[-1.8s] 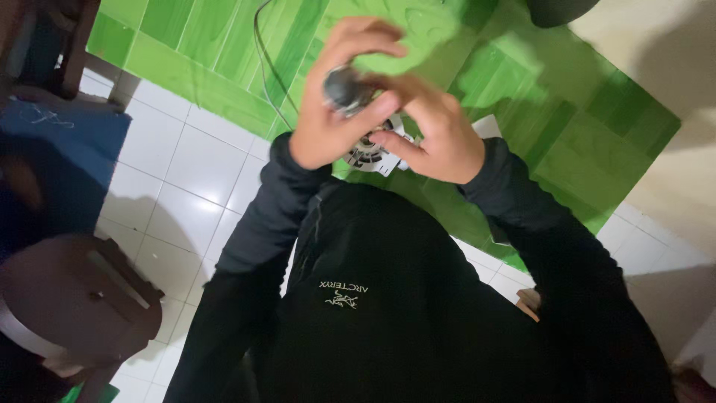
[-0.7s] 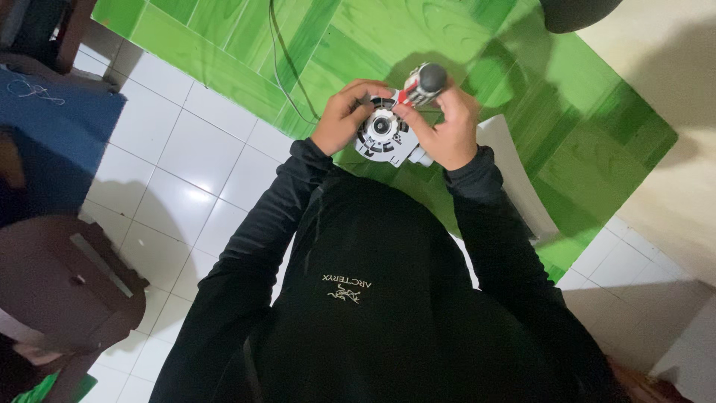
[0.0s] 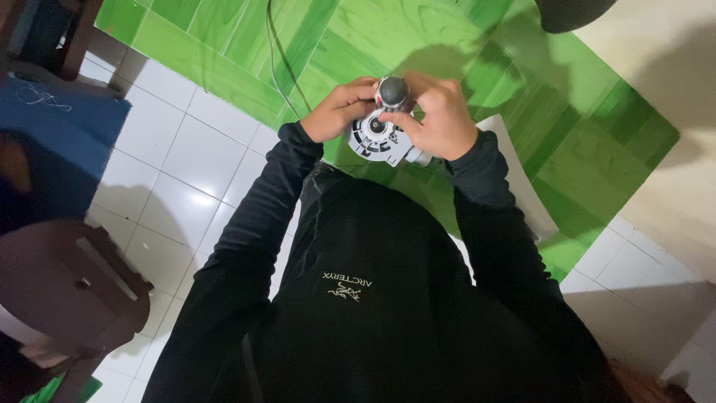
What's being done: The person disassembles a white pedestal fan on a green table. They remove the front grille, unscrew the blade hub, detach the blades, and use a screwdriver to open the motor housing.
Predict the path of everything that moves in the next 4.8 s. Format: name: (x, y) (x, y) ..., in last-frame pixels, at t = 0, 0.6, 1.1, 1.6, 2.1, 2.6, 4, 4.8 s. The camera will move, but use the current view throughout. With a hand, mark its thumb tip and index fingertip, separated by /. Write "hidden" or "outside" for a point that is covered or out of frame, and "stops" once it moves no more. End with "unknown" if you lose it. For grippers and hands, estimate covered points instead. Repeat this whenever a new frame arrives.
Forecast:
red and black screwdriver: (390, 97) (388, 89) (366, 76) (375, 69) (393, 99) (398, 94) (403, 80) (387, 95)
left hand: (372, 110)/(393, 94) (386, 113)/(391, 99) (384, 110)/(380, 98) (389, 111)/(385, 90) (389, 115)/(397, 103) (385, 109)/(395, 97) (388, 104)/(393, 89) (384, 109)/(387, 97)
right hand: (379, 118)/(392, 98) (380, 115)/(380, 94) (352, 111)/(382, 37) (367, 87)/(386, 36) (392, 111)/(391, 67) (389, 108)/(397, 67) (397, 97)/(404, 77) (377, 115)/(398, 74)

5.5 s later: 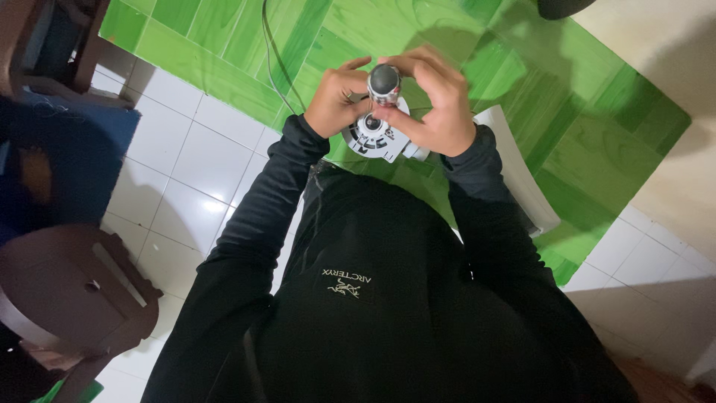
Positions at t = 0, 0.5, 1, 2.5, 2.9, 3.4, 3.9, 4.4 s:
red and black screwdriver: (384, 90) (384, 89) (387, 87) (389, 91) (419, 80) (477, 78) (478, 90) (517, 110)
left hand: (386, 108)/(391, 94) (387, 106)/(391, 91) (387, 108)/(390, 89) (388, 106)/(392, 91) (387, 108)/(396, 93) (377, 103)/(388, 107) (383, 100)/(392, 103) (339, 90)/(346, 59)
right hand: (374, 109)/(385, 65) (373, 107)/(389, 57) (374, 104)/(392, 59) (374, 112)/(391, 55) (418, 86)/(441, 42) (492, 77)/(526, 34) (491, 87)/(520, 53) (551, 93)/(534, 78)

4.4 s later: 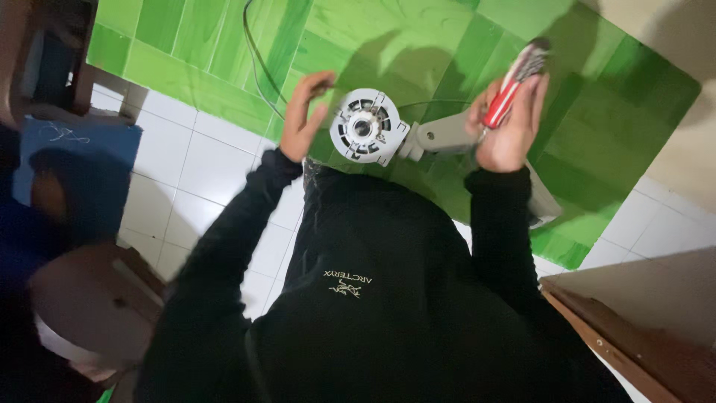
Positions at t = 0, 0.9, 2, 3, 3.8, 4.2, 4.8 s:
red and black screwdriver: (502, 103) (430, 143) (465, 130) (558, 169) (551, 168) (545, 168) (545, 182)
white fan body with motor housing: (376, 130) (376, 143) (360, 155) (371, 152) (375, 153) stops
left hand: (324, 106)/(329, 76) (337, 120)/(363, 117) (338, 202)/(323, 91) (351, 219)/(320, 90) (353, 223)/(325, 93) (354, 223)/(329, 91) (355, 222)/(334, 90)
right hand: (534, 82)/(516, 69) (409, 162)/(418, 134) (437, 136)/(446, 108) (604, 195)/(618, 159) (595, 190)/(618, 153) (588, 192)/(613, 160) (583, 208)/(619, 184)

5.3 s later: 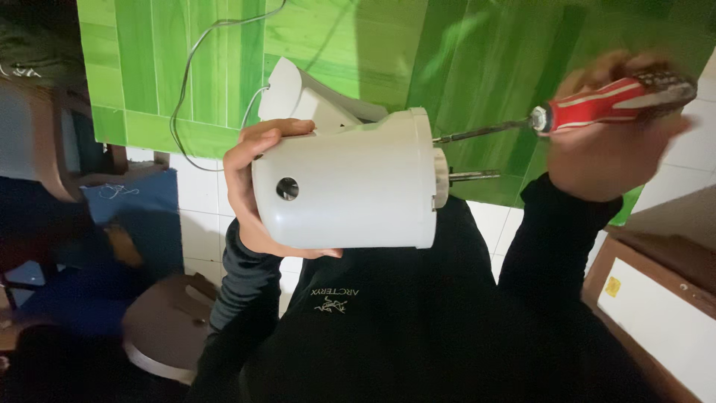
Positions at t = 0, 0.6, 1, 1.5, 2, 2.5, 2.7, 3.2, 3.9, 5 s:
red and black screwdriver: (571, 113) (562, 122) (555, 121) (576, 129) (523, 113) (388, 71) (367, 85) (377, 101) (383, 98) (389, 101)
white fan body with motor housing: (345, 175) (369, 171) (370, 169) (393, 177) (325, 156) (182, 101) (158, 97) (181, 109) (186, 110) (191, 110)
left hand: (347, 248)/(274, 136) (363, 247)/(301, 126) (365, 246)/(308, 122) (379, 256)/(335, 127) (319, 229)/(252, 107) (208, 172)/(87, 55) (187, 165)/(69, 51) (192, 179)/(100, 51) (201, 183)/(110, 53) (201, 184)/(114, 53)
right hand: (680, 119)/(637, 73) (654, 123)/(647, 80) (629, 119)/(650, 87) (633, 155)/(643, 110) (588, 128)/(626, 84) (442, 85)/(442, 51) (414, 93)/(397, 73) (404, 114)/(392, 84) (398, 120)/(398, 80) (407, 114)/(408, 82)

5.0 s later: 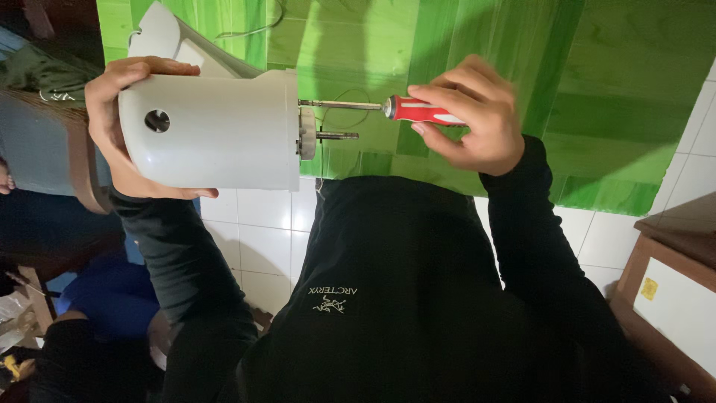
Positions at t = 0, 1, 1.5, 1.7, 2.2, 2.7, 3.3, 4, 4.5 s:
red and black screwdriver: (401, 109) (346, 78) (337, 78) (340, 75) (348, 80) (353, 84) (351, 79) (352, 91) (367, 96)
white fan body with motor housing: (210, 123) (223, 130) (231, 133) (229, 132) (229, 133) (226, 136) (227, 136) (228, 143) (214, 139)
left hand: (220, 194)/(141, 72) (232, 194)/(157, 73) (233, 198)/(167, 79) (234, 198)/(167, 78) (235, 197)/(165, 77) (230, 202)/(163, 80) (233, 201)/(165, 81) (230, 207)/(167, 88) (226, 207)/(138, 90)
right hand: (419, 120)/(420, 89) (313, 114)/(313, 105) (319, 117)/(320, 115) (321, 119)/(324, 113) (320, 118)/(322, 114) (320, 124)/(319, 117) (317, 125)/(320, 121) (322, 137)/(327, 129) (331, 129)/(316, 86)

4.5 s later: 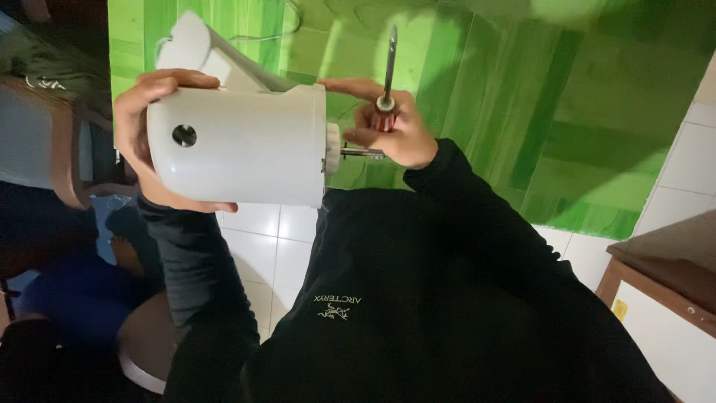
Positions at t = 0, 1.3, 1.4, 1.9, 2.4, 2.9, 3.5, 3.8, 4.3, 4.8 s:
red and black screwdriver: (385, 104) (423, 166) (417, 173) (406, 172) (403, 168) (404, 169) (404, 170) (406, 169) (408, 162) (420, 124)
white fan body with motor housing: (237, 137) (359, 149) (358, 156) (363, 166) stops
left hand: (242, 205)/(168, 82) (299, 135)/(309, 106) (326, 128)/(341, 114) (342, 151)/(358, 148) (343, 153)/(354, 145) stops
right hand: (347, 134)/(337, 91) (403, 172)/(400, 150) (399, 179)/(397, 166) (396, 182)/(397, 161) (399, 182)/(400, 161) (399, 182)/(401, 158) (399, 183)/(401, 161) (399, 184)/(402, 161) (399, 178)/(405, 156) (416, 153)/(417, 124)

